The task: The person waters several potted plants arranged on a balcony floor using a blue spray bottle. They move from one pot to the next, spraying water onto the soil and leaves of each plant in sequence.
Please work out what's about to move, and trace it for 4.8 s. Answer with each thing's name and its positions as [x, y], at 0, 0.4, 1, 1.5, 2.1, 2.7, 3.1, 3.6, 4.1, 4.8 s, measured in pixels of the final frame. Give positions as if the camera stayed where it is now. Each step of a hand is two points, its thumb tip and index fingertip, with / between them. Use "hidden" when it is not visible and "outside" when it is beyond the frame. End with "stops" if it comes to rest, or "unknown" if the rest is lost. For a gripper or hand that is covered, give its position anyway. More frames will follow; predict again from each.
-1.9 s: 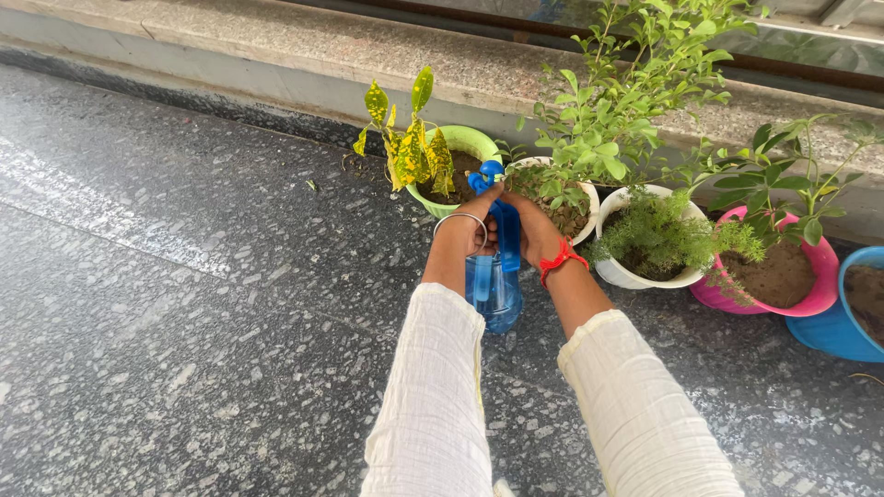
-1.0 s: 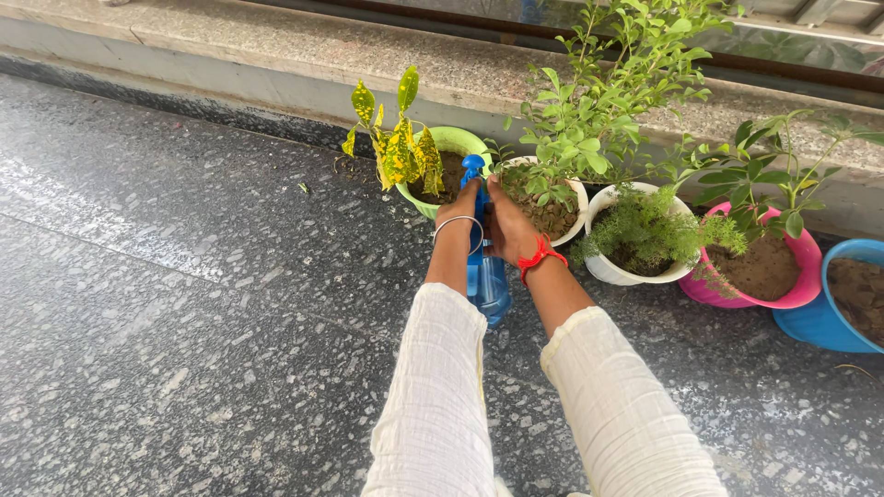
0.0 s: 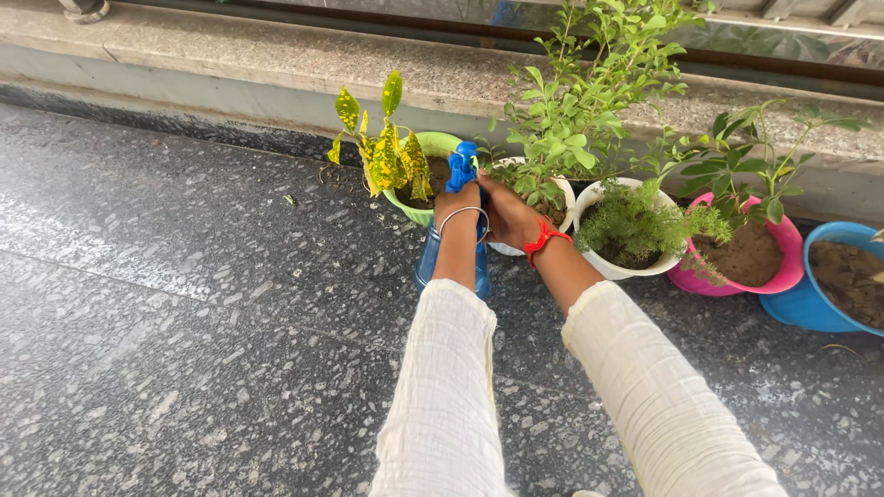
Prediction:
blue spray bottle: [459, 237] [476, 244] [465, 242] [471, 244] [481, 248] stops
left hand: [472, 178]/[454, 200] [473, 174]/[459, 203] [478, 173]/[461, 201] [474, 165]/[471, 208] [454, 162]/[454, 209] [458, 181]/[448, 204] [458, 172]/[449, 204] [453, 179]/[450, 204] [456, 181]/[454, 207] [462, 178]/[461, 209]
right hand: [479, 170]/[457, 190] [480, 176]/[460, 200] [484, 166]/[463, 191] [484, 166]/[471, 187] [467, 177]/[460, 198] [464, 192]/[459, 210] [471, 178]/[461, 198] [464, 184]/[457, 202] [468, 186]/[459, 203] [471, 189]/[462, 205]

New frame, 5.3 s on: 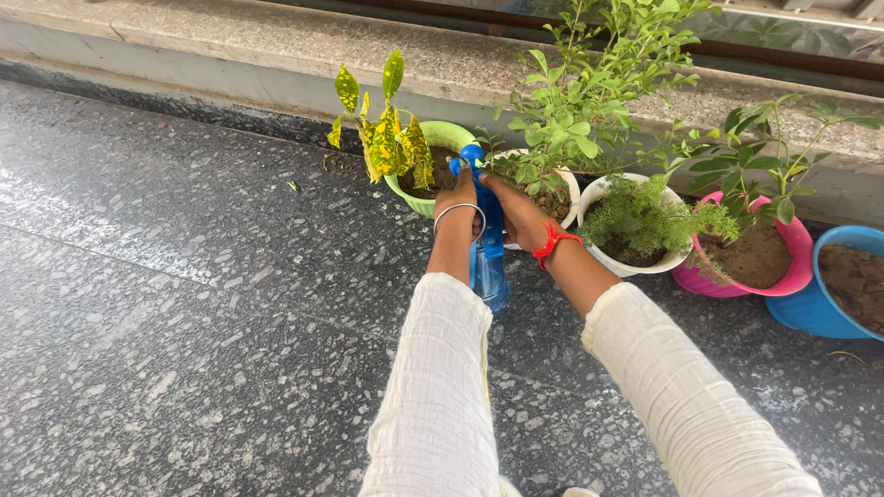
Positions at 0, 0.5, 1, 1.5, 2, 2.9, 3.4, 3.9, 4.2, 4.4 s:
blue spray bottle: [485, 246] [486, 246] [500, 272] [560, 293] [577, 304] [608, 299] [607, 279] [602, 297] [596, 298] [592, 307]
left hand: [467, 164]/[476, 208] [470, 163]/[466, 201] [459, 181]/[438, 187] [501, 200]/[494, 206] [504, 200]/[487, 194] [638, 210]/[625, 215] [641, 185]/[629, 190] [651, 192]/[651, 188] [660, 190]/[653, 194] [677, 189]/[668, 191]
right hand: [484, 177]/[474, 196] [493, 175]/[477, 196] [510, 219]/[504, 241] [571, 245]/[557, 259] [583, 238]/[574, 261] [621, 245]/[609, 260] [651, 231]/[633, 260] [616, 252]/[606, 261] [628, 234]/[607, 248] [622, 239]/[601, 248]

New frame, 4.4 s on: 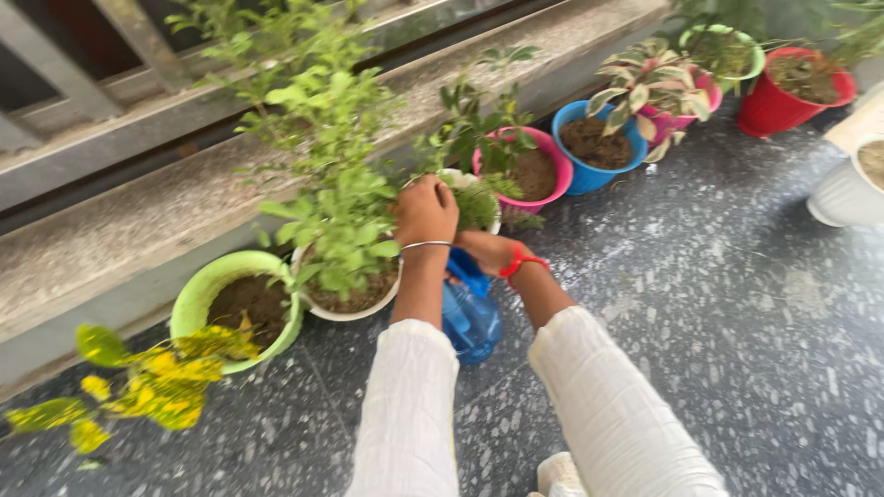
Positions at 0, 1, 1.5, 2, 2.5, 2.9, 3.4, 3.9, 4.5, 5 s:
left hand: [443, 182]/[438, 186] [409, 177]/[404, 185] [418, 198]/[407, 199] [424, 200]/[413, 201] [433, 198]/[424, 200] [428, 199]/[421, 201] [425, 199]/[418, 201] [425, 201]/[419, 201] [418, 211]/[408, 205] [421, 214]/[404, 208]

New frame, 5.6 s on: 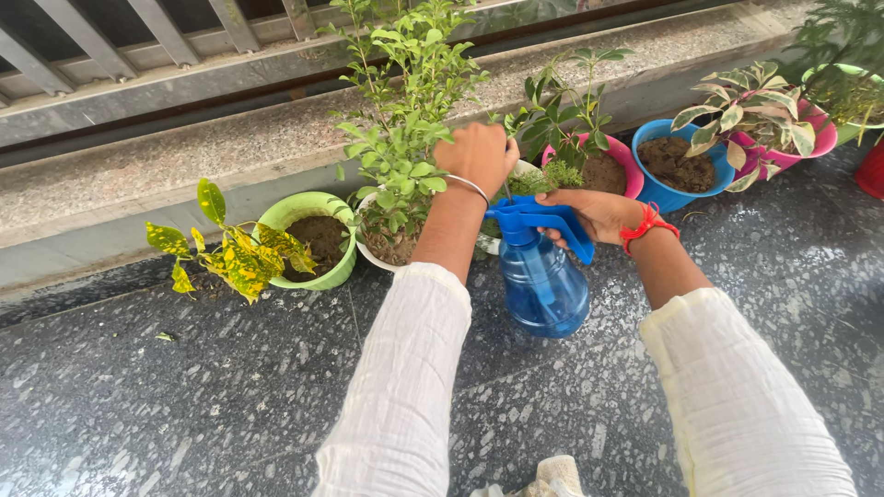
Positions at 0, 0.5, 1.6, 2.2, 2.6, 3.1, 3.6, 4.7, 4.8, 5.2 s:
blue spray bottle: [539, 269] [568, 279] [519, 267] [531, 268] [533, 263] [529, 262] [563, 267] [597, 273] stops
left hand: [509, 140]/[493, 148] [561, 138]/[534, 158] [464, 133]/[464, 163] [467, 127]/[471, 159] [467, 120]/[475, 149] [476, 110]/[484, 152] [511, 116]/[512, 156] [539, 154]/[530, 188] stops
right hand: [541, 199]/[539, 218] [568, 217]/[563, 233] [497, 211]/[497, 230] [507, 216]/[513, 237] [521, 216]/[522, 230] [521, 209]/[521, 228] [578, 189]/[571, 220] [584, 209]/[578, 225] [583, 211]/[579, 225] [581, 202]/[578, 223]

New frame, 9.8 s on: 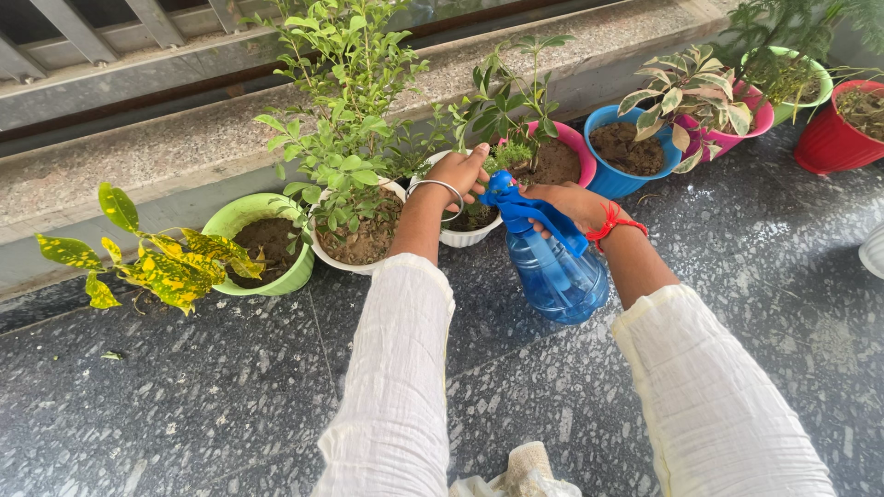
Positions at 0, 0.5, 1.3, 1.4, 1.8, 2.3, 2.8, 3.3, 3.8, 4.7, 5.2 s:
blue spray bottle: [544, 251] [548, 251] [549, 252] [549, 252] [553, 255] [543, 252] [550, 255] [549, 252] [549, 247] [588, 251] [576, 239]
left hand: [484, 144]/[484, 181] [485, 144]/[484, 181] [486, 144]/[485, 180] [486, 145]/[486, 181] [486, 145]/[485, 181] [485, 146]/[484, 182] [484, 144]/[485, 182] [484, 141]/[487, 182] [485, 140]/[486, 179] [522, 159]/[514, 186] [576, 172]/[561, 204]
right hand: [523, 189]/[524, 214] [524, 202]/[527, 220] [523, 197]/[526, 221] [520, 196]/[528, 223] [525, 206]/[531, 227] [518, 204]/[525, 226] [519, 208]/[530, 231] [520, 210]/[525, 232] [527, 203]/[531, 223] [569, 183]/[571, 215] [585, 174]/[573, 205]

